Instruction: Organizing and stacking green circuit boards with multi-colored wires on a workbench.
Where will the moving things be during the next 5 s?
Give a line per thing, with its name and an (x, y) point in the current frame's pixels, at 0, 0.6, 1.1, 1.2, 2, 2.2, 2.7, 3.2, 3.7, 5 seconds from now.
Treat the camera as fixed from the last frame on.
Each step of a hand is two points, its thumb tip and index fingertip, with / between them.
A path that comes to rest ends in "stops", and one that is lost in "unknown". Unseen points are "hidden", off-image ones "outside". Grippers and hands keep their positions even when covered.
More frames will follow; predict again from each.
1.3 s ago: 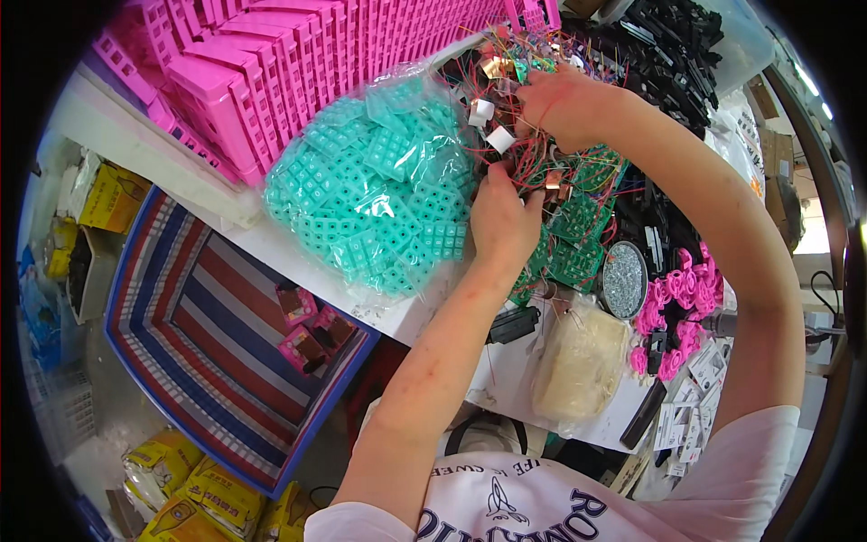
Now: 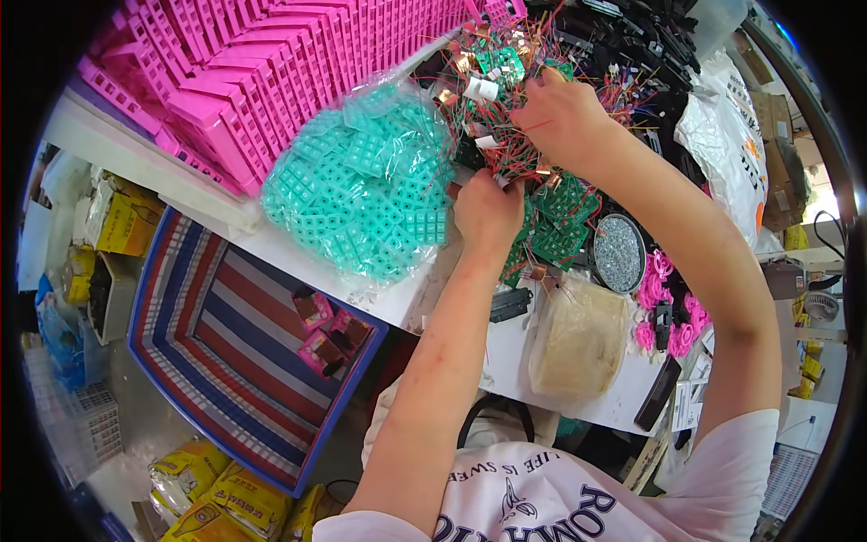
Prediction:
bundle of green circuit boards with wires: (522, 115) (514, 110) (518, 98) (509, 98) (530, 130) stops
black plastic casing piece: (508, 305) (508, 305) (508, 305) (508, 305) (508, 305) (508, 305) (480, 240) (527, 262) stops
pink plastic ring part: hidden hidden hidden hidden hidden (655, 345) (655, 345) (655, 345) (645, 331) (597, 349)
left hand: (519, 178)/(495, 182) (524, 159)/(472, 136) (501, 106)/(469, 98) (494, 99)/(459, 91) (500, 265)/(513, 249) (492, 277)/(494, 252) (472, 252)/(454, 222) (430, 339)/(430, 322) (461, 409)/(465, 401) (535, 375)/(564, 340)
right hand: (538, 127)/(535, 123) (568, 69)/(549, 41) (559, 106)/(582, 99) (555, 102)/(575, 100) (649, 339)/(646, 321) (622, 382)/(623, 363) (590, 388)/(592, 374) (603, 394)/(602, 385) (642, 331)/(650, 318) (597, 342)/(607, 335)

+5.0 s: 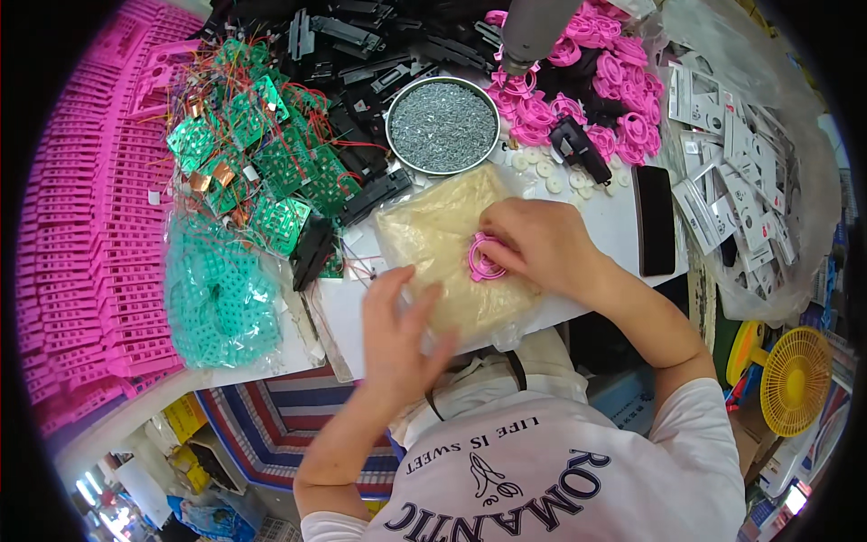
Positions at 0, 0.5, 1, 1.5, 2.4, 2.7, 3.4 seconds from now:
black smartphone: (656, 220) (656, 220) (644, 223) (717, 358) hidden hidden hidden
left hand: (443, 327)/(430, 281) (471, 331)/(463, 271) (474, 312)/(466, 261) (525, 298)/(538, 261) unknown
right hand: (493, 241)/(501, 224) (596, 234)/(620, 193) (634, 262)/(668, 223) (708, 383)/(728, 356) (551, 269)/(550, 245) (497, 247)/(499, 232) (538, 138)/(533, 117)

